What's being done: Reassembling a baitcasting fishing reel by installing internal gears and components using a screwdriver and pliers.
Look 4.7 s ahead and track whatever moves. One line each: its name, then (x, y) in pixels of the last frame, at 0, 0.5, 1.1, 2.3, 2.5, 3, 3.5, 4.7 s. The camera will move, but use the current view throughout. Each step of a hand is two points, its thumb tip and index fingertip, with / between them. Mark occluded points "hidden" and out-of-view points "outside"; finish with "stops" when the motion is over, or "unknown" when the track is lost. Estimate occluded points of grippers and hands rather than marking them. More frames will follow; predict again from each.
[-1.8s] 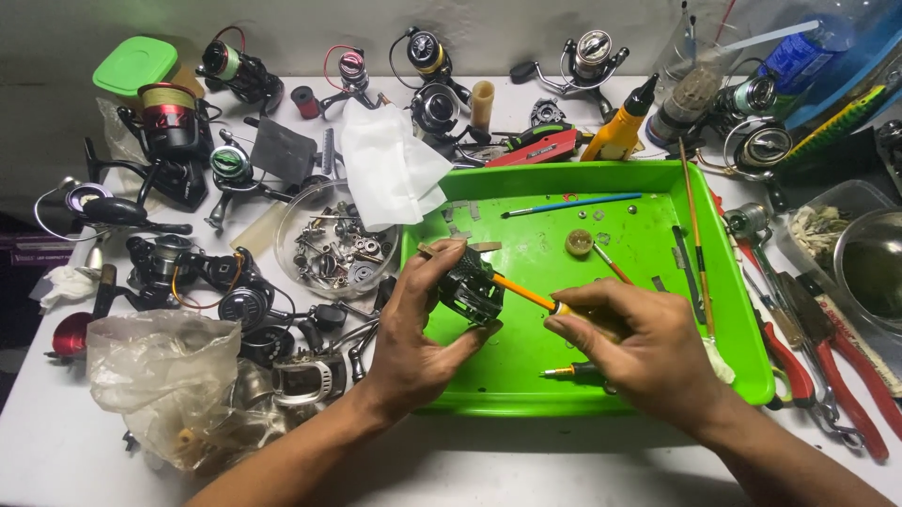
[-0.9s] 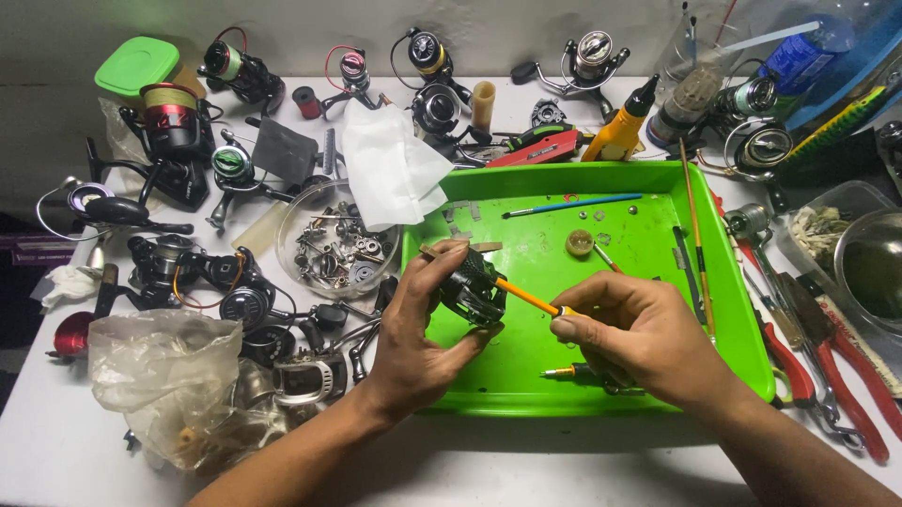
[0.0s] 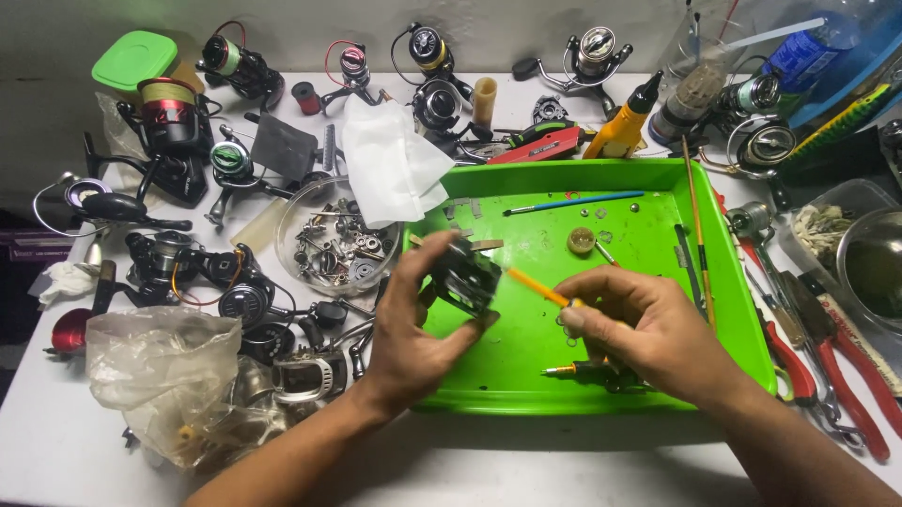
black baitcasting reel body: (465, 277) (381, 233) (407, 253) (499, 306) (500, 310) (495, 312) (526, 316) (505, 308)
yellow and white screwdriver: (575, 307) (482, 306) (526, 292) (588, 277) (590, 279) (588, 319) (606, 301) (651, 337)
left hand: (489, 316)/(445, 231) (352, 249)/(368, 180) (362, 265)/(410, 195) (509, 367)/(483, 258) (512, 365)/(488, 265) (519, 365)/(489, 268) (506, 352)/(500, 281) (493, 351)/(482, 278)
right hand: (566, 320)/(556, 305) (488, 334)/(488, 316) (502, 312)/(500, 303) (551, 292)/(541, 281) (550, 301)/(539, 293) (536, 328)/(541, 302) (558, 307)/(562, 292) (577, 340)/(576, 323)

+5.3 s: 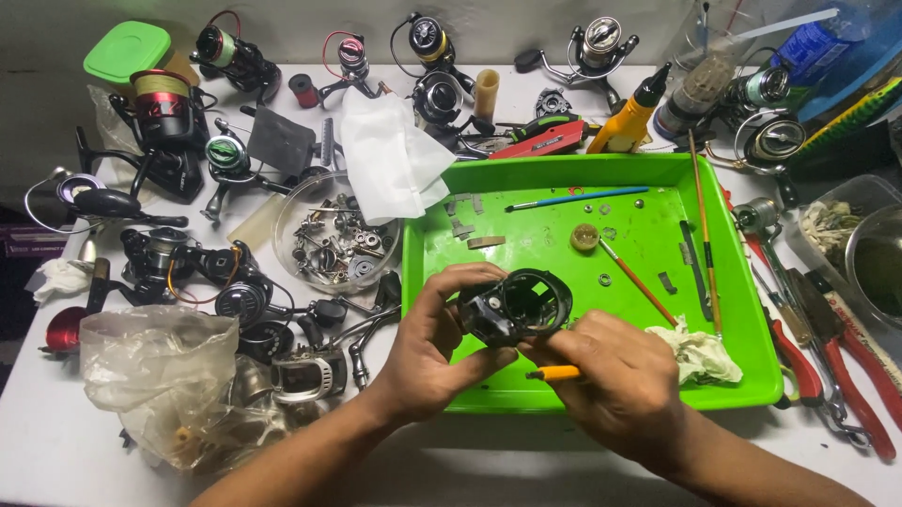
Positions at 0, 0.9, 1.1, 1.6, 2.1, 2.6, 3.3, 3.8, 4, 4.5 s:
black baitcasting reel body: (516, 307) (518, 315) (518, 316) (521, 318) (515, 315) (511, 314) (509, 314) (491, 300) (493, 301) (507, 321)
yellow and white screwdriver: (575, 372) (561, 393) (561, 394) (561, 394) (573, 366) (572, 368) (572, 374) (621, 329) (637, 313) (645, 320)
left hand: (508, 352)/(492, 283) (512, 363)/(492, 291) (513, 365)/(493, 294) (513, 369)/(493, 296) (509, 365)/(486, 291) (505, 362)/(482, 290) (503, 360)/(478, 289) (484, 341)/(467, 275) (480, 342)/(471, 274) (483, 355)/(506, 283)
right hand: (533, 357)/(540, 347) (526, 357)/(530, 347) (522, 360)/(525, 342) (531, 358)/(526, 350) (533, 366)/(519, 353) (532, 373)/(517, 352) (531, 376)/(518, 361) (586, 345)/(578, 317) (634, 337)/(628, 302) (646, 328)/(649, 305)

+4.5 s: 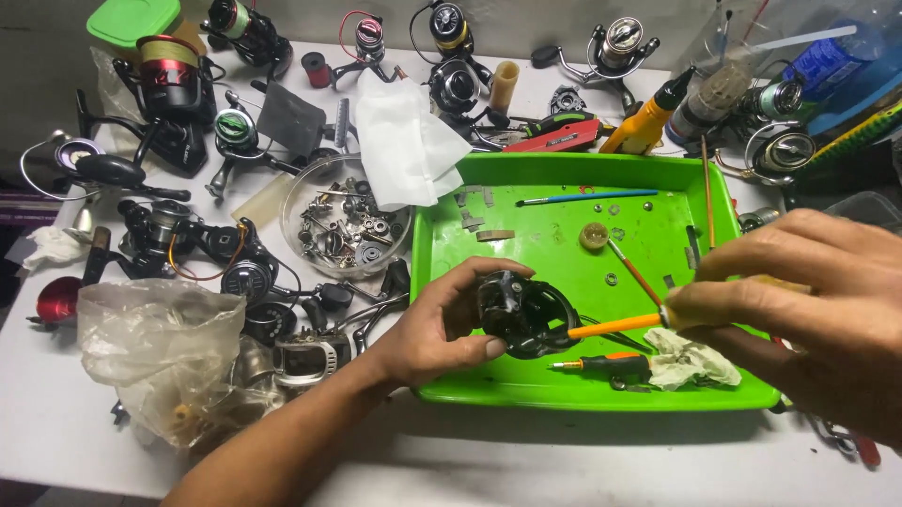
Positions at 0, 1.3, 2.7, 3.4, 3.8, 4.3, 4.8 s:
black baitcasting reel body: (524, 314) (533, 327) (547, 326) stops
yellow and white screwdriver: (668, 318) (606, 317) (636, 299) (647, 318) (645, 313) (650, 304) (644, 305)
left hand: (500, 346)/(523, 276) (508, 355)/(542, 286) (525, 363)/(547, 286) (524, 363)/(545, 284) stops
right hand: (668, 327)/(673, 304) (640, 330)/(610, 294) (724, 270)/(724, 268) (719, 297)/(784, 305) (717, 316)/(769, 290) (745, 288)/(749, 269) (740, 297)/(711, 243)

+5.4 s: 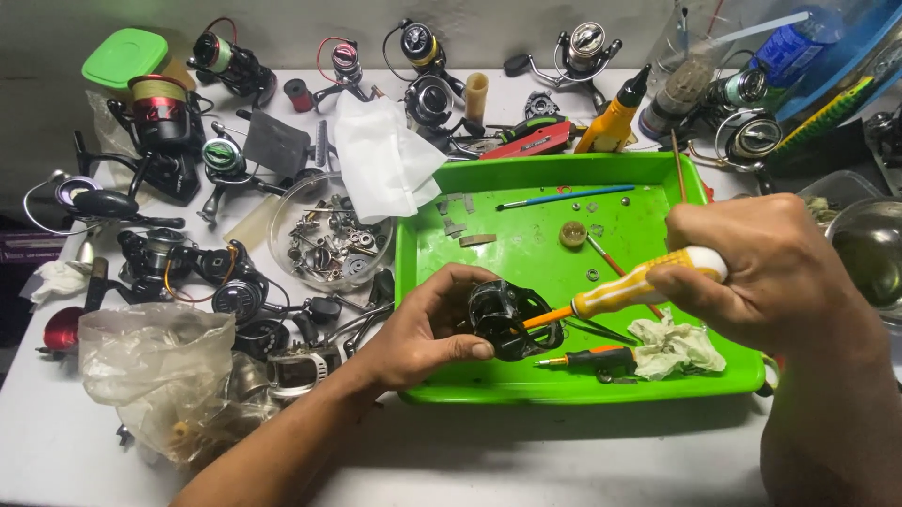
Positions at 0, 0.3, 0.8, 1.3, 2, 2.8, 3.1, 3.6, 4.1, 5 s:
yellow and white screwdriver: (602, 299) (596, 294) (600, 302) (597, 301) (600, 312) (596, 309) (591, 309) (589, 301) (648, 277) (530, 309)
left hand: (490, 350)/(496, 287) (492, 351)/(500, 279) (492, 351)/(499, 271) (490, 355)/(498, 268) (489, 359)/(493, 265) (490, 354)/(491, 262) (489, 352)/(489, 259) (487, 354)/(482, 260) (486, 346)/(480, 250) (504, 362)/(490, 270)
right hand: (660, 274)/(694, 271) (667, 263)/(667, 252) (661, 276)/(691, 270) (670, 288)/(655, 254) (663, 310)/(682, 280) (650, 305)/(683, 290) (645, 312)/(639, 275) (635, 291)/(648, 275) (725, 232)/(710, 245) (566, 325)/(525, 269)

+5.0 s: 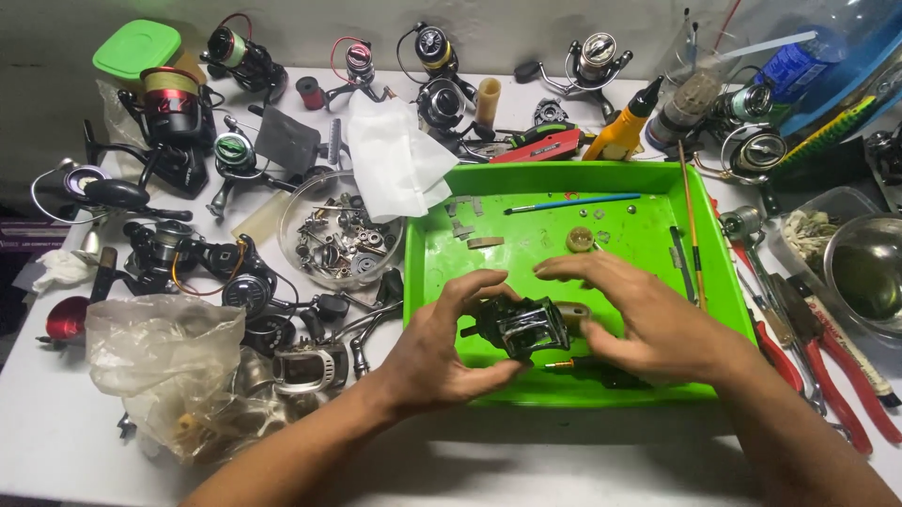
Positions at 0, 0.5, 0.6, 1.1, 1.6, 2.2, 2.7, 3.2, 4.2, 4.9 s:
black baitcasting reel body: (523, 327) (533, 310) (545, 303) (543, 340) (478, 270) (481, 279) (504, 300) (504, 306) (496, 293) (495, 295)
small metal ball bearing: hidden hidden hidden (602, 280) (602, 280) (602, 280) (600, 276) (558, 312) (521, 296) (516, 302)
left hand: (516, 363)/(505, 272) (526, 382)/(507, 275) (525, 377)/(510, 273) (533, 389)/(530, 283) (476, 304)/(469, 228) (476, 305)/(473, 233) (507, 342)/(500, 265) (517, 346)/(509, 278) (501, 329)/(499, 257) (486, 320)/(496, 264)
right hand: (577, 329)/(537, 272) (560, 309)/(527, 272) (572, 277)/(534, 276) (551, 274)/(520, 313) (605, 260)/(601, 251) (610, 289)/(606, 267) (598, 284)/(606, 266) (556, 324)/(560, 308) (524, 311)/(521, 267) (511, 314)/(514, 273)

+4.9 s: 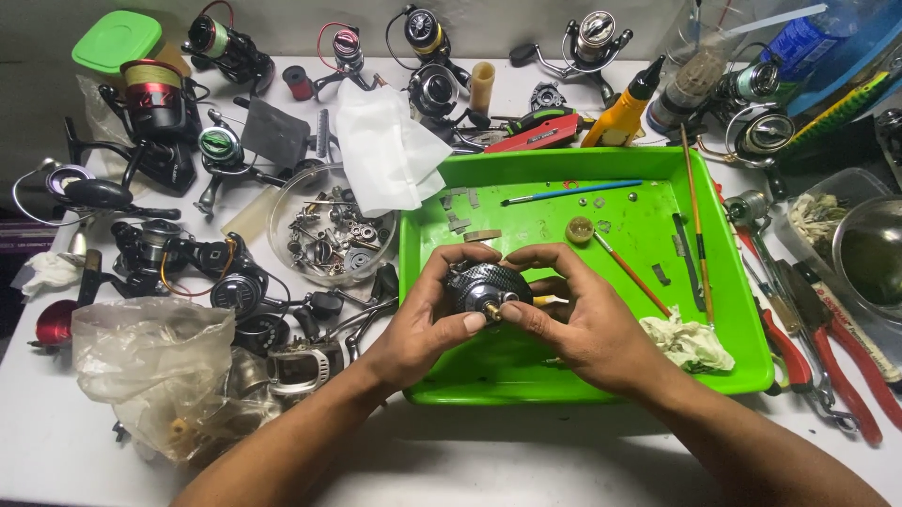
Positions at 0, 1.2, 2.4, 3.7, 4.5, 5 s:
black baitcasting reel body: (489, 292) (466, 273) (476, 310) (474, 319) (476, 323) (481, 307)
small metal ball bearing: (510, 299) (478, 257) hidden hidden hidden hidden
left hand: (479, 319)/(489, 259) (430, 274)/(462, 230) (512, 340)/(482, 298) (503, 341)/(450, 309) (497, 338)/(456, 314) (510, 352)/(468, 261)
right hand: (506, 310)/(509, 267) (580, 240)/(567, 250) (531, 312)/(544, 356) (531, 328)/(538, 356) (533, 326)/(540, 360) (530, 381)/(533, 283)

